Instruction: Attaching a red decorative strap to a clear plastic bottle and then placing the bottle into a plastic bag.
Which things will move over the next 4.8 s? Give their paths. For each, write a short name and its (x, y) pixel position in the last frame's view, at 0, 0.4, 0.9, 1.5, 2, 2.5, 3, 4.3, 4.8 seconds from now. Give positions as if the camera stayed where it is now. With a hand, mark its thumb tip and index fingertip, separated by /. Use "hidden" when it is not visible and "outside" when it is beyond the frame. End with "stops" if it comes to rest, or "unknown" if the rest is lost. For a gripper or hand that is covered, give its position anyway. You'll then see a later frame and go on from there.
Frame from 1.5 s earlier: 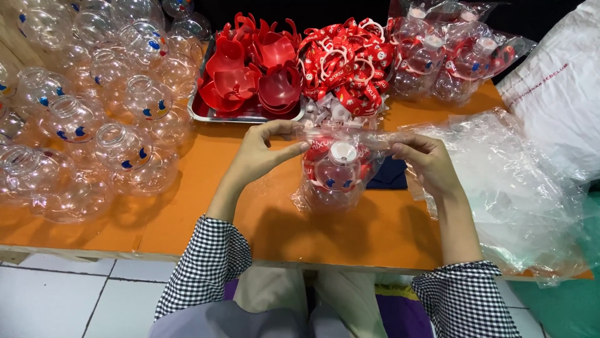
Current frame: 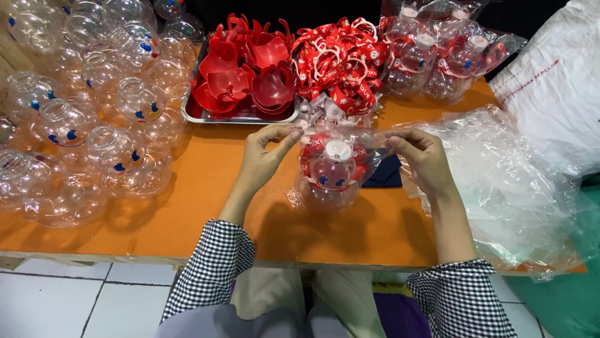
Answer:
clear bottle with red strap in a plastic bag: (331, 171) (333, 170) (335, 171) (334, 172) (334, 173) (333, 174) (335, 161) (417, 72) (423, 75)
left hand: (300, 136)/(302, 134) (304, 144)/(301, 116) (319, 143)/(319, 136) (304, 136)/(306, 133) (301, 140)/(308, 134) (323, 205)/(303, 148) (329, 198)/(313, 151) (306, 130)/(289, 110) (307, 133)/(289, 112)
right hand: (391, 140)/(387, 134) (377, 150)/(388, 119) (363, 145)/(365, 131) (384, 145)/(384, 145) (396, 142)/(393, 140) (347, 211)/(373, 150) (307, 204)/(362, 156) (398, 118)/(444, 92) (398, 115)/(445, 100)

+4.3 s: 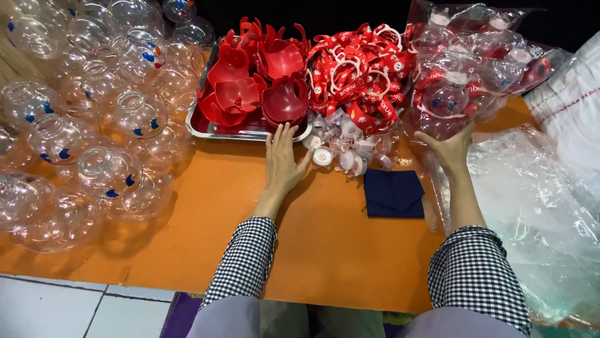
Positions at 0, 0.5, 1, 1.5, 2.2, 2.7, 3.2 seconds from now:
left hand: (314, 150)/(297, 128) (315, 154)/(296, 130) (314, 158)/(297, 135) (314, 159)/(296, 137) (281, 158)/(262, 138) (261, 159)/(241, 136) (261, 163)/(240, 136)
right hand: (416, 140)/(469, 115) (416, 138)/(470, 124) (422, 144)/(475, 136) (390, 150)/(421, 126) (346, 165)/(355, 145) (336, 168)/(340, 150) (257, 191)/(259, 169)

